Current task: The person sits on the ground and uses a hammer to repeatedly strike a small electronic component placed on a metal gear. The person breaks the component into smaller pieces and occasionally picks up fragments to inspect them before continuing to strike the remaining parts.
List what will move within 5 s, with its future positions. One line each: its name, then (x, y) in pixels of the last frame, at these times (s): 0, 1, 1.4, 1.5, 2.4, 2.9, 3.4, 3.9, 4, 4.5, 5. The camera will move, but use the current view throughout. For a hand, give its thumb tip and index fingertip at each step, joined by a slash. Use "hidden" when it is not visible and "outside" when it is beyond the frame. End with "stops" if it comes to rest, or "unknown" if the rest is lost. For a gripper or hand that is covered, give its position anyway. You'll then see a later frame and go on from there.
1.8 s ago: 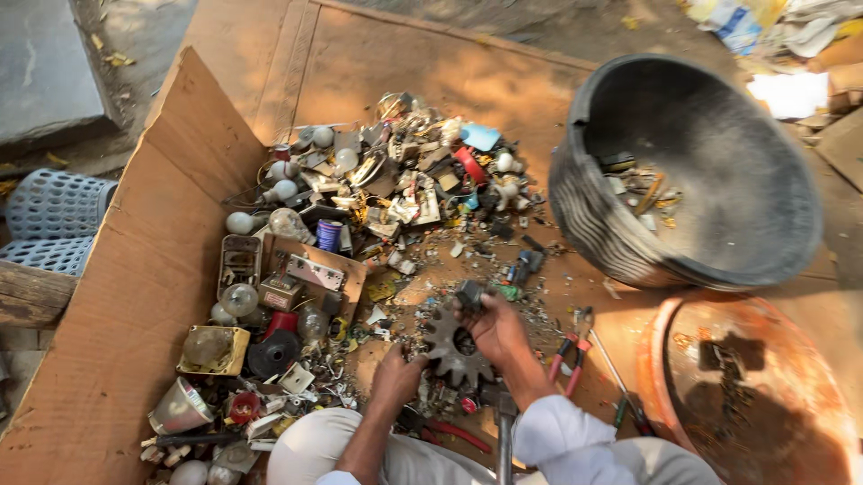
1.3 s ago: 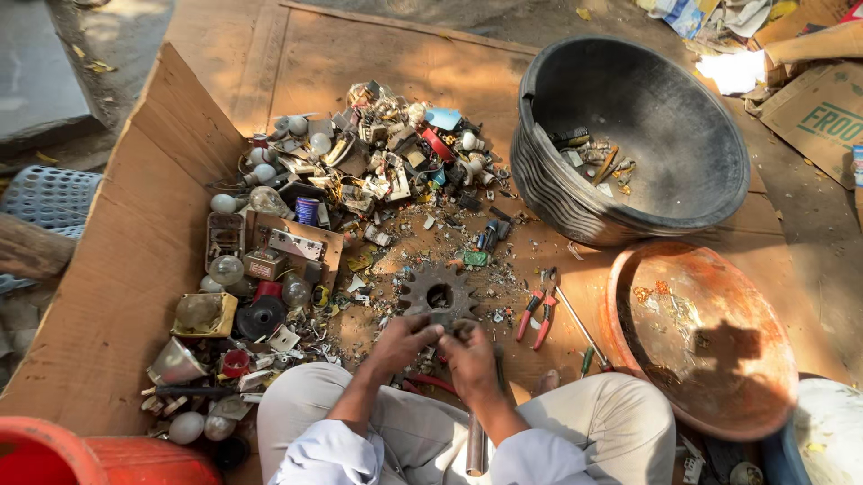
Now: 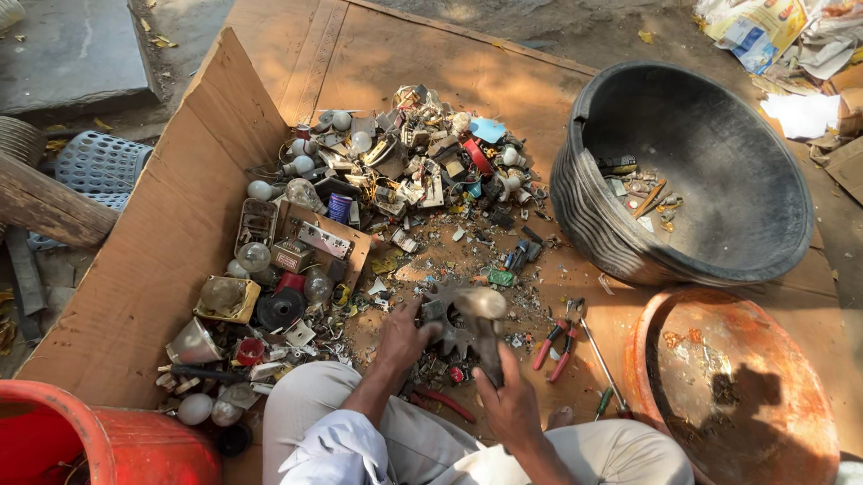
metal hammer: (485, 334) (531, 305) (480, 325) (496, 311) (492, 325) (580, 354) (584, 339) (518, 307) (536, 317) (503, 369) (489, 402)
small dark electronic component with copper coil: (433, 315) (431, 310) (431, 311) (432, 313) (435, 310) (435, 310) (435, 311) (432, 311) (433, 311) (425, 315) (445, 350)
left hand: (436, 325)/(421, 299) (435, 326)/(422, 301) (435, 325)/(423, 298) (435, 325)/(424, 299) (437, 328)/(422, 302) (434, 329)/(421, 301) (435, 332)/(422, 305) (430, 331)/(416, 307) (426, 331)/(414, 307) (418, 335)/(420, 302) (446, 369)/(450, 333)
right hand: (479, 376)/(493, 347) (510, 348)/(511, 346) (473, 353)/(481, 340) (491, 349)/(505, 336) (483, 359)/(485, 347) (498, 363)/(499, 362) (520, 359)/(515, 360) (501, 350)/(510, 355) (508, 353)/(515, 352) (486, 372)/(491, 389) (473, 384)/(487, 353)

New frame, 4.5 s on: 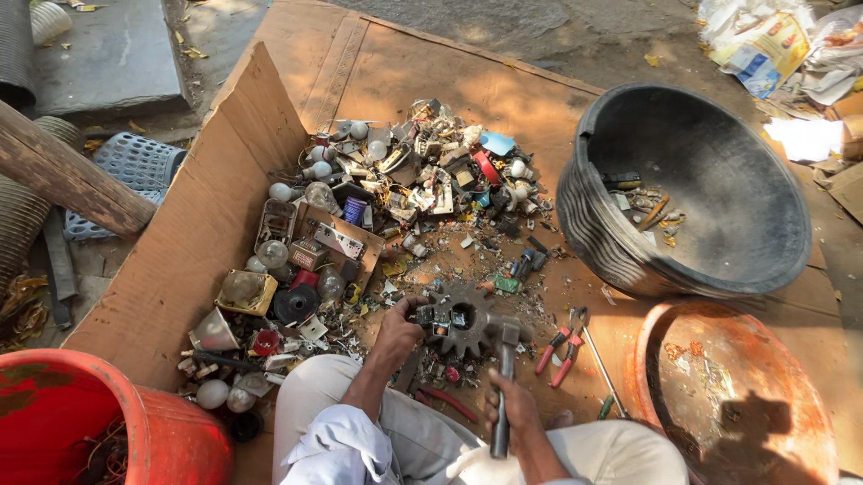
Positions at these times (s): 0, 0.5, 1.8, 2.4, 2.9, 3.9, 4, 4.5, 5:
metal hammer: (506, 370) (487, 393) stops
small dark electronic component with copper coil: (433, 315) (450, 349) (493, 363) (509, 363) (477, 372) (478, 373) (480, 373) stops
left hand: (425, 334)/(428, 303) (451, 367)/(456, 332) (440, 293)/(435, 280) (460, 367)/(463, 340) (472, 378)/(482, 355) (475, 387)/(485, 359) (475, 385)/(487, 359) (480, 388)/(487, 361) (472, 382)/(480, 359)
right hand: (489, 374)/(493, 391) (476, 382)/(491, 354) (512, 361)/(493, 349) (519, 363)/(509, 358) (476, 376)/(478, 364) (477, 384)/(471, 376) (481, 382)/(472, 372) (484, 379)/(474, 373) (490, 373)/(488, 374)

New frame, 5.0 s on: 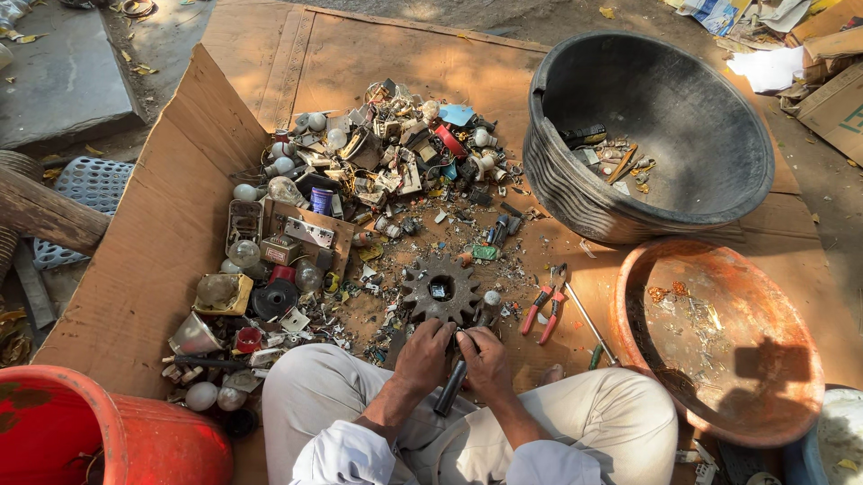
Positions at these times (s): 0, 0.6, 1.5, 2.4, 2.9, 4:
small dark electronic component with copper coil: (456, 333) (469, 329) (396, 292) (395, 286) (395, 291) (402, 285)
left hand: (447, 349)/(452, 325) (436, 375)/(443, 349) (405, 298)/(391, 284) (401, 296)/(393, 282) (402, 293)/(392, 283) (408, 294)/(401, 276)
right hand: (461, 336)/(461, 338) (484, 323)/(465, 333) (438, 346)/(452, 338) (449, 310)/(452, 310) (445, 274)/(452, 275) (458, 281)/(459, 279)

